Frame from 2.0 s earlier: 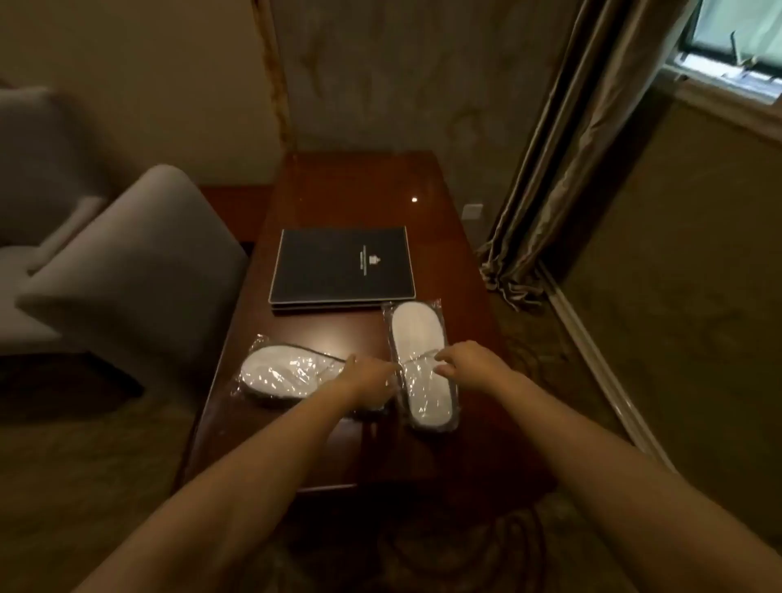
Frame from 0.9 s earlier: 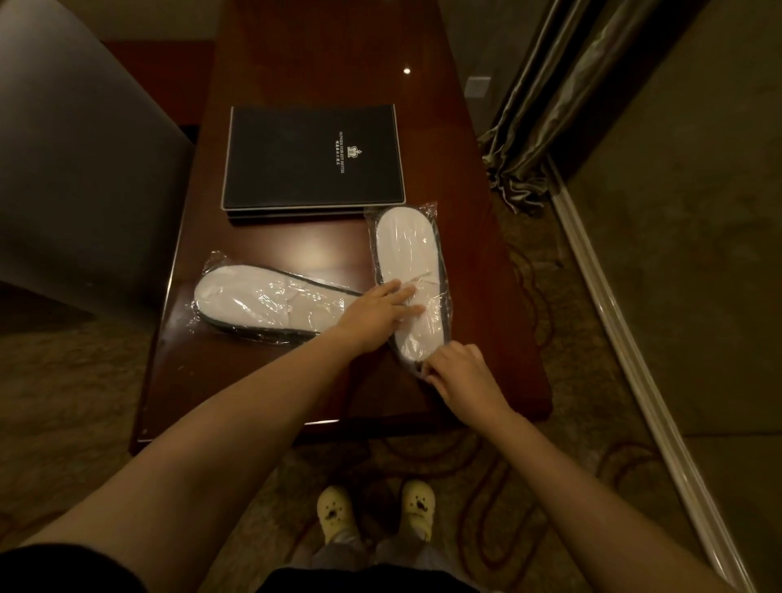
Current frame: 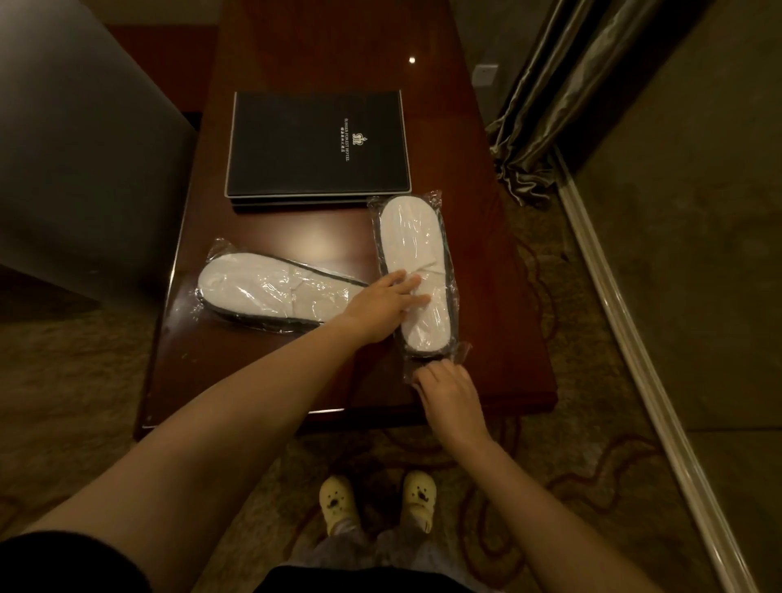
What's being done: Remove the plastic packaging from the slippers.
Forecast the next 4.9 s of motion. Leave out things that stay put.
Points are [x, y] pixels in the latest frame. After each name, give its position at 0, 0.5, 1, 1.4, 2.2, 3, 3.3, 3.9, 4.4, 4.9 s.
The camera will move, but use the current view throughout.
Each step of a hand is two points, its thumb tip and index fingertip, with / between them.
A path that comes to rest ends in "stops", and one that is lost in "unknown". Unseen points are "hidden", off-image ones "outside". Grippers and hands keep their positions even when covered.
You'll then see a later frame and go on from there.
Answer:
white slipper with dark trim: [417, 273] [417, 273] [416, 273] [418, 273] [383, 204] [321, 232] [295, 236] [348, 111] [354, 150] [348, 155]
clear plastic wrapper: [418, 284] [418, 289] [420, 291] [418, 285] [383, 214] [256, 136] [173, 116] [248, 143] [293, 155] [241, 139]
left hand: [406, 307]/[427, 290] [408, 307]/[428, 289] [407, 308]/[427, 291] [410, 305]/[430, 288] [374, 212]/[375, 213] [275, 168]/[277, 170] [210, 155]/[213, 146] [255, 152]/[257, 151] [295, 172]/[321, 176] [303, 316]/[307, 245]
right hand: [416, 393]/[416, 389] [466, 344]/[472, 339] [491, 334]/[496, 323] [427, 318]/[443, 321] [474, 251]/[472, 253] [361, 236]/[372, 237] [350, 236]/[359, 221] [395, 155]/[400, 139] [378, 180]/[382, 177] [384, 190]/[402, 167]

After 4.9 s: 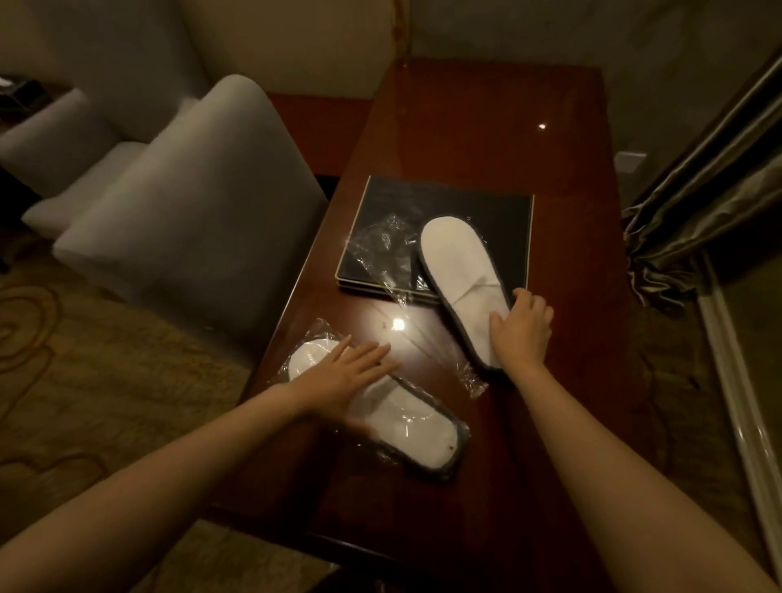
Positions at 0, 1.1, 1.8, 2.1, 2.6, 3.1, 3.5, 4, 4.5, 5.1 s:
white slipper with dark trim: [468, 290] [409, 282] stops
stacked pair of white slippers: [379, 406] [354, 360] [361, 334] [378, 326] [372, 328] [355, 340] [365, 333] [426, 361] [533, 366] [553, 302]
clear plastic wrapper: [379, 406] [353, 362] [362, 337] [381, 332] [376, 336] [350, 343] [357, 336] [370, 356] [368, 358] [384, 363]
left hand: [378, 436]/[400, 354] [374, 409]/[386, 309] [375, 380]/[373, 283] [386, 372]/[385, 282] [386, 370]/[381, 283] [379, 383]/[381, 290] [383, 378]/[384, 285] [385, 399]/[405, 301] [367, 370]/[391, 311] [399, 348]/[399, 348]
right hand: [496, 310]/[520, 288] [470, 337]/[468, 337] [480, 330]/[478, 331] [521, 325]/[509, 320] [503, 366]/[507, 372] [453, 326]/[454, 335] [449, 318]/[458, 295] [471, 341]/[477, 318] [554, 347]/[548, 315] [579, 301]/[591, 287]

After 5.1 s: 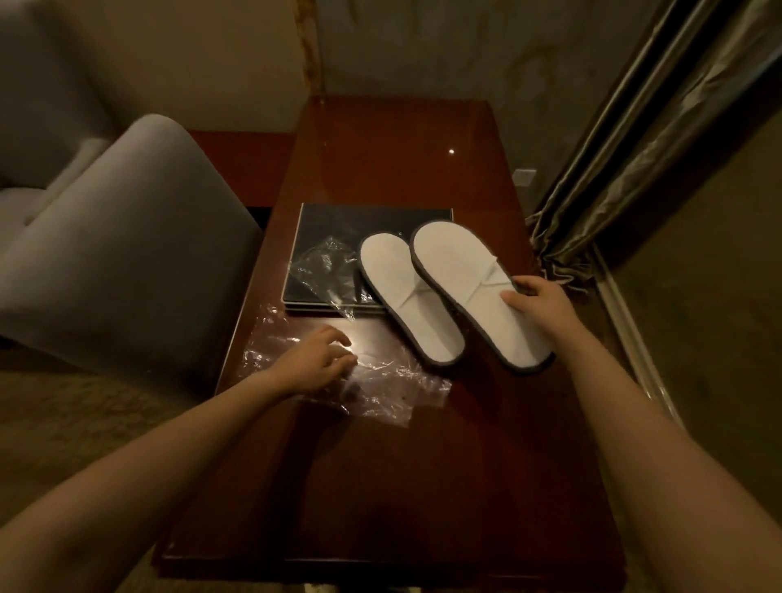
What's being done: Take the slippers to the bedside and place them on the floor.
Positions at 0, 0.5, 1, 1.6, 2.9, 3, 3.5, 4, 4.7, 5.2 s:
white slipper with dark trim: [411, 297] [411, 294] [409, 282] [177, 266] outside outside outside outside outside outside
stacked pair of white slippers: [481, 295] [464, 289] [462, 273] [272, 219] outside outside outside outside outside outside
left hand: [354, 358]/[354, 359] [405, 304]/[397, 304] [400, 297]/[396, 284] [175, 286]/[167, 267] outside outside outside outside outside outside
right hand: [502, 291]/[509, 278] [482, 294]/[484, 289] [480, 284]/[482, 276] [286, 236]/[296, 220] outside outside outside outside outside outside

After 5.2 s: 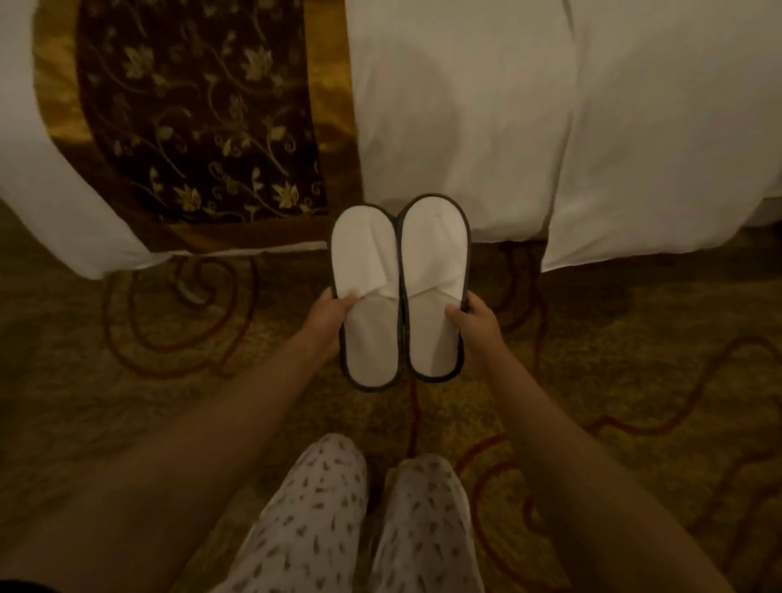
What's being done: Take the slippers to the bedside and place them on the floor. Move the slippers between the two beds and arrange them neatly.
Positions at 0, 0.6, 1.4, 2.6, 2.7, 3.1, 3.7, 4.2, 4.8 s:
white slipper with dark trim: [368, 296] [333, 323] [360, 333] outside outside outside outside outside outside
stacked pair of white slippers: [434, 287] [370, 397] [196, 300] [196, 300] [196, 300] hidden hidden hidden hidden
left hand: [361, 293]/[354, 285] [325, 323]/[323, 315] [360, 328]/[361, 313] outside outside outside outside outside outside
right hand: [447, 304]/[447, 291] [414, 343]/[417, 334] [365, 318]/[359, 298] unknown

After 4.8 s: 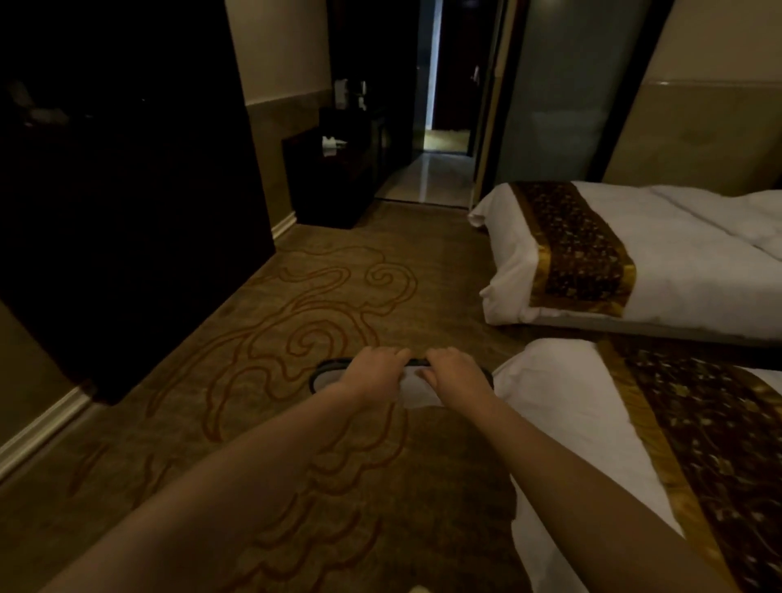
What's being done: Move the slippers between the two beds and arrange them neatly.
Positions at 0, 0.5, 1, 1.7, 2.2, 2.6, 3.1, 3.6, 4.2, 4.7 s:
white slipper with dark trim: [406, 381] [461, 281] [495, 234] [560, 218] [619, 220] [643, 238] [652, 293] [638, 351] [647, 383] [645, 378]
white slipper with dark trim: hidden hidden hidden hidden hidden hidden hidden [631, 343] [619, 359] [621, 355]
left hand: [405, 371]/[406, 357] [461, 274]/[464, 270] [496, 228]/[500, 230] [564, 214]/[566, 219] [623, 217]/[626, 221] [644, 236]/[645, 239] [643, 296]/[642, 302] [633, 345]/[633, 353] [613, 353]/[615, 358] [615, 350]/[619, 357]
right hand: [418, 367]/[426, 365] [471, 272]/[475, 274] [504, 229]/[507, 233] [569, 221]/[571, 224] [628, 222]/[630, 226] [649, 238]/[651, 240] [627, 290]/[653, 300] [626, 350]/[648, 360] [633, 386]/[656, 388] [619, 355]/[642, 361]

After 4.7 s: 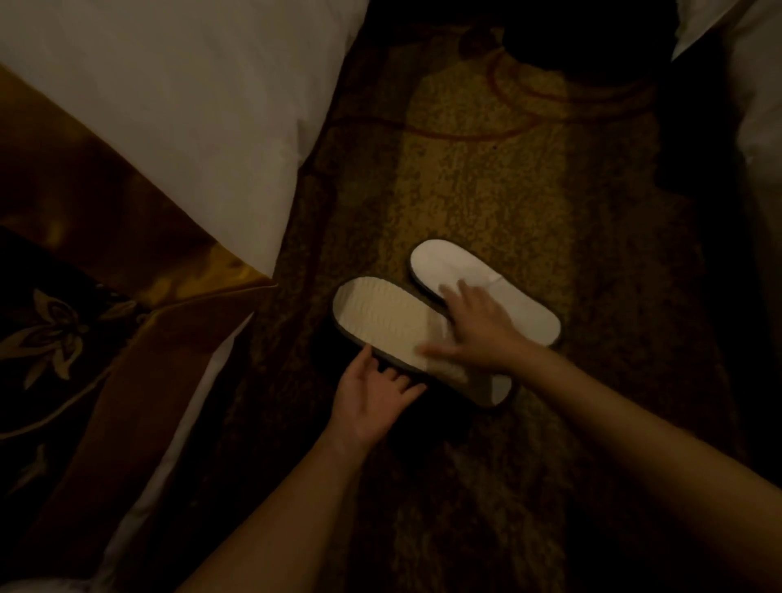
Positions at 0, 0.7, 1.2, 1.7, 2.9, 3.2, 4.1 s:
white slipper with dark trim: [415, 339] [461, 380] [458, 388] [474, 394] stops
left hand: [379, 342]/[401, 334] [394, 332]/[362, 309] [389, 364]/[369, 342] [406, 343]/[386, 311] [423, 292]/[410, 260] [427, 316]/[413, 281] unknown
right hand: [417, 346]/[442, 279] [489, 382]/[476, 388] [479, 428]/[484, 355] [497, 370]/[526, 318] [524, 316]/[541, 261] [537, 343]/[560, 287] unknown

